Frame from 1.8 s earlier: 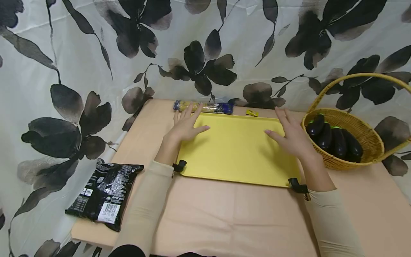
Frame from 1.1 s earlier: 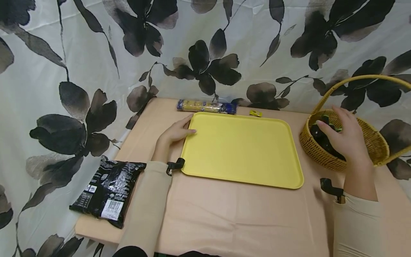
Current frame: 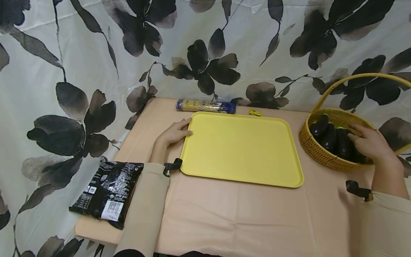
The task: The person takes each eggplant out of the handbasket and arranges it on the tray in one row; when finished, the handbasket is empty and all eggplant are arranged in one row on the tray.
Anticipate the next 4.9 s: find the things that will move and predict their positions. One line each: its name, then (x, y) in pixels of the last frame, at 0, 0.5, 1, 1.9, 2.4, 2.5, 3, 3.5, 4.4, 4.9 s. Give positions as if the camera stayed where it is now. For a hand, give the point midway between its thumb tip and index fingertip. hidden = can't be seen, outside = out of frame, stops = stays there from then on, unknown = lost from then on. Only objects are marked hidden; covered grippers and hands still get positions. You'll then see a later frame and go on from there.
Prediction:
dark purple eggplant: hidden (354, 141) (358, 138) (301, 122) (271, 127) (264, 127) (239, 130) (235, 131) (219, 136) (215, 137)
right hand: (354, 126) (356, 129) (360, 127) (303, 116) (270, 121) (262, 122) (236, 126) (232, 127) (214, 131) (209, 131)

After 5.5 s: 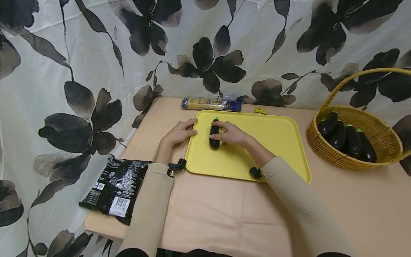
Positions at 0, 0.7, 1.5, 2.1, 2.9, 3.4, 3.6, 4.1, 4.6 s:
dark purple eggplant: (353, 141) (353, 141) (353, 141) (353, 141) (353, 141) (352, 140) (352, 137) (356, 130) (338, 121)
right hand: (210, 129) (238, 121) (289, 113) (328, 109) (352, 125) (353, 128) (357, 128) (359, 119) (336, 112)

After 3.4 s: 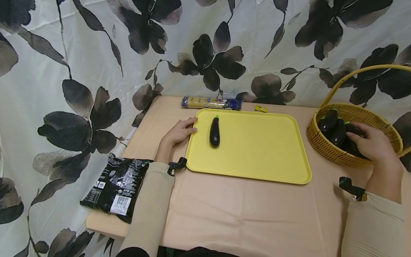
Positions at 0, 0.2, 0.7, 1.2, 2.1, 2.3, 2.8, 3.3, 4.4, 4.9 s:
dark purple eggplant: (354, 137) (354, 134) (358, 126) (338, 118) (265, 119) (254, 121) (237, 128) (230, 130) (225, 132) (224, 132)
right hand: (355, 126) (359, 125) (361, 115) (338, 109) (264, 114) (251, 116) (233, 124) (225, 126) (222, 126) (233, 117)

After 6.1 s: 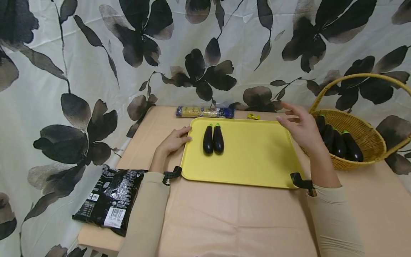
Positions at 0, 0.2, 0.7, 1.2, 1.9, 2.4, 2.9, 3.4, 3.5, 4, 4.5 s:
dark purple eggplant: (328, 136) (328, 136) (328, 136) (328, 136) (328, 134) (328, 133) (328, 133) (332, 127) (331, 126) (313, 118) (283, 123)
right hand: (280, 109) (292, 107) (319, 109) (326, 114) (328, 123) (329, 124) (331, 125) (335, 117) (335, 115) (315, 112) (283, 118)

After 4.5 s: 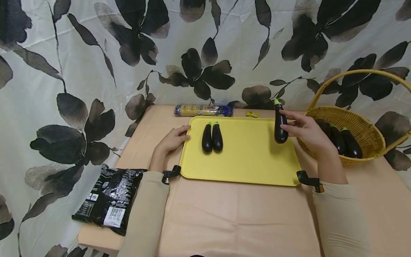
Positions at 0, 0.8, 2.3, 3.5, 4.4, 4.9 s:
dark purple eggplant: (281, 124) (250, 130) (230, 138) stops
right hand: (281, 118) (248, 125) (226, 132) (242, 120) (281, 110) (305, 107)

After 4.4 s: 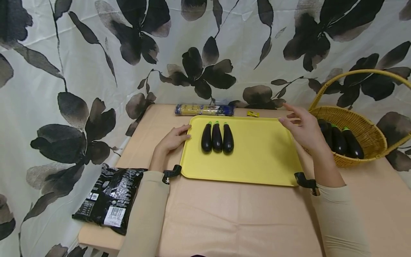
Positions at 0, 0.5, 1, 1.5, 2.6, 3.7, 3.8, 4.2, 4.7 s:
dark purple eggplant: hidden hidden hidden (323, 126) (324, 123) (328, 109) (328, 107) (314, 109) (291, 111)
right hand: (282, 110) (306, 107) (318, 111) (320, 117) (320, 120) (322, 110) (322, 109) (312, 110) (288, 112)

